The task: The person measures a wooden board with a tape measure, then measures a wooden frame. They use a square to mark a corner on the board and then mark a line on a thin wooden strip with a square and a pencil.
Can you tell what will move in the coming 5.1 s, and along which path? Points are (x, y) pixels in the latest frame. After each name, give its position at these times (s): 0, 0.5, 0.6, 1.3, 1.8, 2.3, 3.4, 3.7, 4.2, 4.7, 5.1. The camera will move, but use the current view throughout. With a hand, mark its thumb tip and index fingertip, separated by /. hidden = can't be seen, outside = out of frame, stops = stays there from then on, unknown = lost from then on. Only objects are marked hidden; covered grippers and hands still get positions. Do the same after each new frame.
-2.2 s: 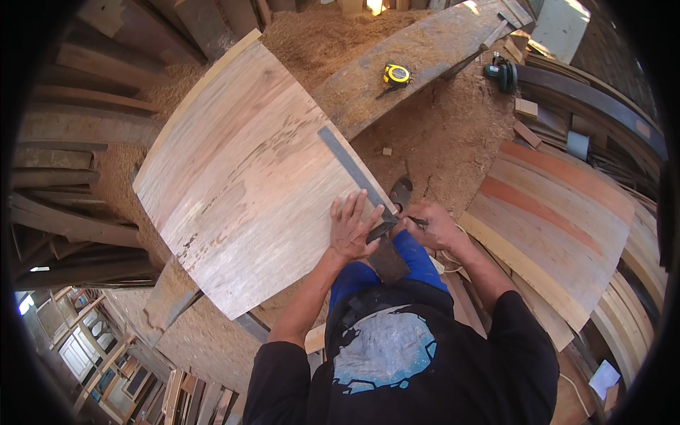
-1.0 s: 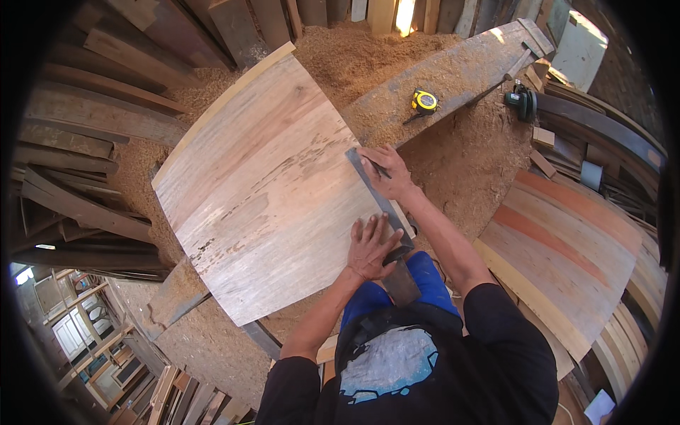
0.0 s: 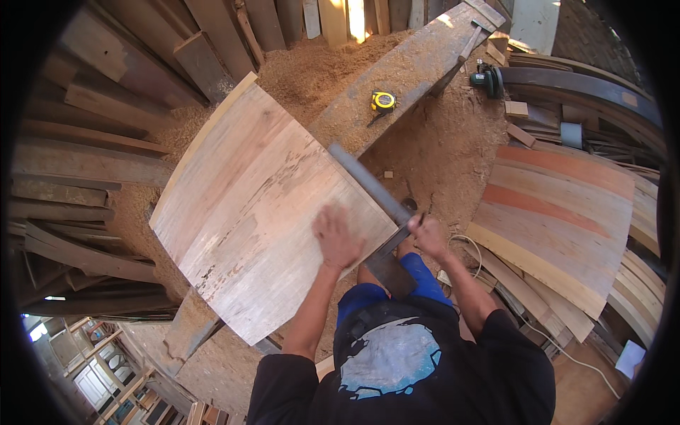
metal try square: (374, 191) (427, 58) (422, 56) (423, 63) stops
black marking pen: (422, 219) (442, 77) (433, 76) (430, 250) (440, 294) (442, 280) (505, 219) (507, 215) (570, 205) (626, 221) (619, 215)
left hand: (369, 243)/(352, 211) (329, 203)/(301, 186) (330, 204)/(302, 185) (321, 193)/(295, 175) (377, 221)/(372, 191) (377, 214)/(370, 198) (382, 204)/(360, 203) (383, 202)/(370, 196) (494, 96)/(489, 99) (474, 130)/(469, 128) (514, 116)/(507, 116)
right hand: (411, 222)/(412, 230) (428, 77)/(422, 82) (423, 76)/(419, 83) (427, 254)/(430, 256) (433, 298)/(430, 299) (434, 289)/(431, 289) (502, 220)/(499, 227) (505, 217)/(500, 224) (571, 197)/(561, 204) (632, 222)/(633, 224) (626, 220)/(627, 224)

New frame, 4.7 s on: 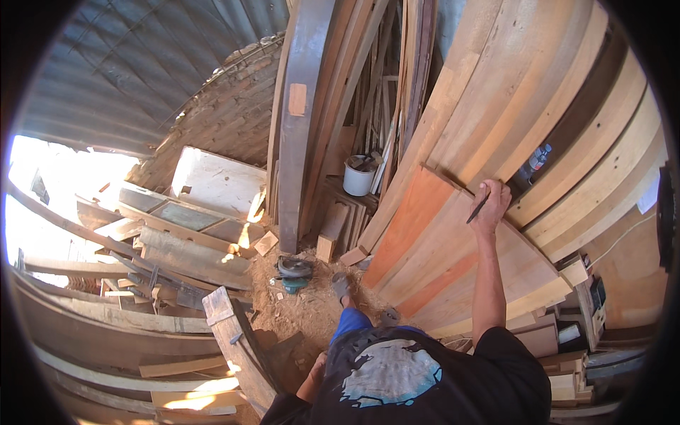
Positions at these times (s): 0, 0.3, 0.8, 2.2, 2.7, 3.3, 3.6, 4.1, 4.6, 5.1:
black marking pen: (478, 208) (466, 221) (465, 225) (458, 222) (452, 223) (412, 323) (385, 373) outside outside outside
long thin wooden strip: hidden (408, 146) (414, 130) (406, 89) (296, 99) outside outside hidden hidden hidden
left hand: (334, 358)/(332, 360) (327, 301)/(326, 306) (358, 242)/(356, 238) (378, 193)/(377, 186) (323, 127)/(318, 127) (160, 355)/(162, 348) (242, 424)/(238, 420) outside outside outside
right hand: (483, 185)/(486, 183) (477, 197)/(482, 192) (479, 206)/(480, 206) (474, 205)/(475, 204) (461, 201)/(466, 194) (391, 333)/(394, 333) (367, 383)/(374, 381) outside unknown

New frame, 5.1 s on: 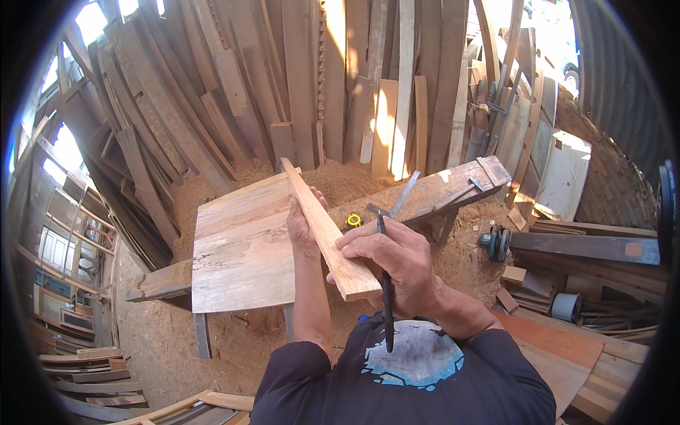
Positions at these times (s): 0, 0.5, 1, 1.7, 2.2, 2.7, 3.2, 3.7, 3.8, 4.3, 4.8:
black marking pen: (386, 283) (403, 284) (414, 283) (390, 276) (371, 308) (338, 322) (356, 297) (360, 312) (357, 316) (338, 325) (324, 328)
long thin wooden strip: (316, 215) (330, 212) (332, 206) (315, 230) (278, 214) (272, 235) (253, 245) (251, 248) (248, 245) (259, 224) (297, 228)
left hand: (292, 198)/(306, 189) (310, 189)/(316, 185) (314, 191)/(325, 186) (339, 257)/(334, 251) (307, 247)/(302, 241) (287, 259)/(288, 256) (260, 260)/(253, 238) (252, 254)/(249, 251) (252, 251)/(252, 248) (271, 251)/(269, 245) (284, 283)/(278, 269)
right hand: (356, 272)/(354, 253) (354, 281)/(382, 246) (373, 276)/(399, 244) (376, 265)/(378, 262) (351, 300)/(351, 307) (328, 306)/(331, 309) (344, 281)/(350, 281) (345, 295)/(348, 296) (342, 299)/(344, 300) (327, 317)/(330, 316) (321, 315)/(324, 318)

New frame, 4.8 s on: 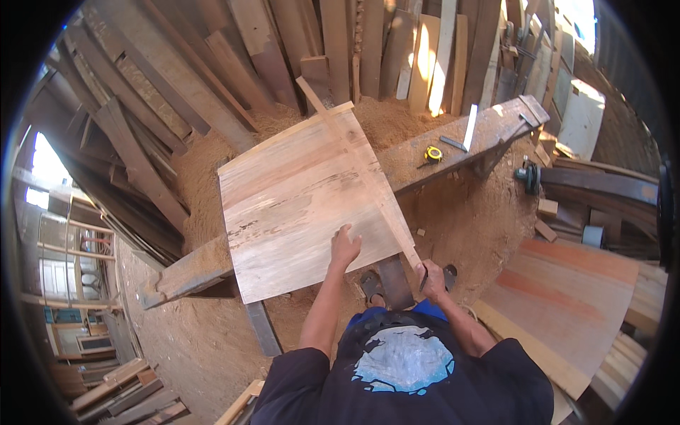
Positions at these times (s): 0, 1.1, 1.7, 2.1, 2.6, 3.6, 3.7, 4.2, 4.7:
black marking pen: (424, 278) (428, 266) (412, 277) (409, 279) (407, 281) (402, 279) (400, 280) (405, 279) (405, 276)
long thin wooden strip: (363, 170) (361, 192) (354, 176) (352, 173) (353, 172) (343, 176) (345, 175) (358, 175) (360, 175)
left hand: (359, 237)/(346, 223) (341, 256)/(324, 237) (351, 212)/(341, 191) (351, 212)/(345, 188) (356, 204)/(347, 183) (357, 188)/(354, 187) (356, 186)/(353, 186) (363, 188)/(362, 189) (366, 189)/(361, 193)
right hand: (419, 265)/(420, 268) (418, 262)/(418, 262) (407, 267)/(408, 270) (408, 267)/(410, 268) (410, 268)/(412, 269) (407, 279)/(411, 270) (405, 279)/(407, 272) stops

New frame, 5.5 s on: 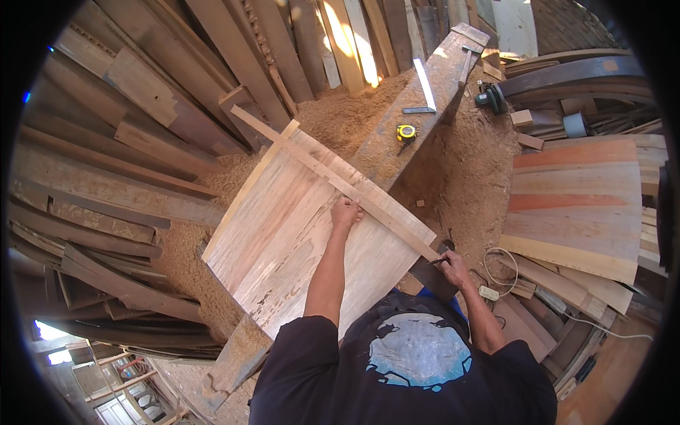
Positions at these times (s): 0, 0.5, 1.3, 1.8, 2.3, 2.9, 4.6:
black marking pen: (439, 261) (439, 262) (441, 270) (442, 270) (442, 271) (443, 272) (475, 255)
long thin wooden strip: (342, 186) (344, 185) (348, 191) (349, 188) (350, 191) (350, 190) (364, 202)
right hand: (441, 263)/(442, 262) (440, 264)/(442, 263) (444, 273)/(444, 270) (443, 272)/(443, 270) (446, 274)/(442, 270) (449, 275)/(445, 272) (470, 261)/(466, 263)

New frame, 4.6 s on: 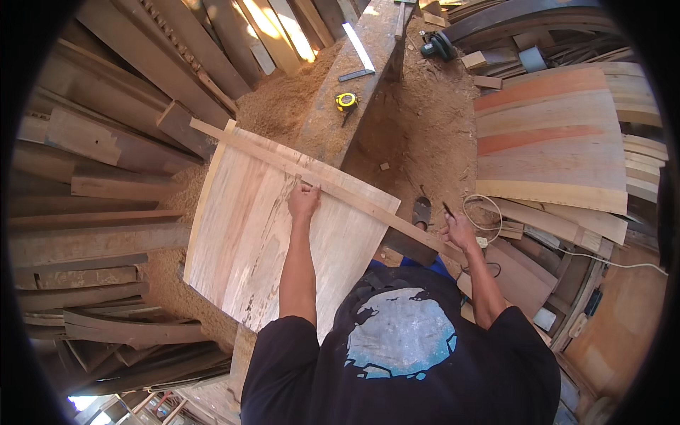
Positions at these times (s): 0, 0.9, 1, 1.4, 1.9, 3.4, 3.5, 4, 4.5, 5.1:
black marking pen: (448, 210) (391, 216) (394, 216) (395, 215) (395, 214) (405, 212) (399, 225) (423, 224) (393, 211) (393, 212)
long thin wooden strip: (319, 183) (292, 166) (294, 166) (294, 167) (297, 167) (300, 209) (304, 211) (304, 189) (301, 180) (299, 172)
left hand: (318, 185)/(312, 194) (312, 170)/(280, 166) (312, 171)/(281, 165) (314, 171)/(282, 164) (314, 172)/(282, 165) (319, 219)/(294, 217) (320, 216)/(294, 218) (317, 208)/(295, 203) (272, 162)/(242, 161) (276, 156)/(244, 154)
right hand: (444, 218)/(441, 220) (400, 232)/(401, 215) (401, 233)/(401, 216) (402, 233)/(403, 214) (401, 232)/(402, 214) (409, 220)/(412, 216) (404, 230)/(409, 226) (425, 233)/(423, 227) (399, 228)/(400, 210) (400, 225)/(400, 209)

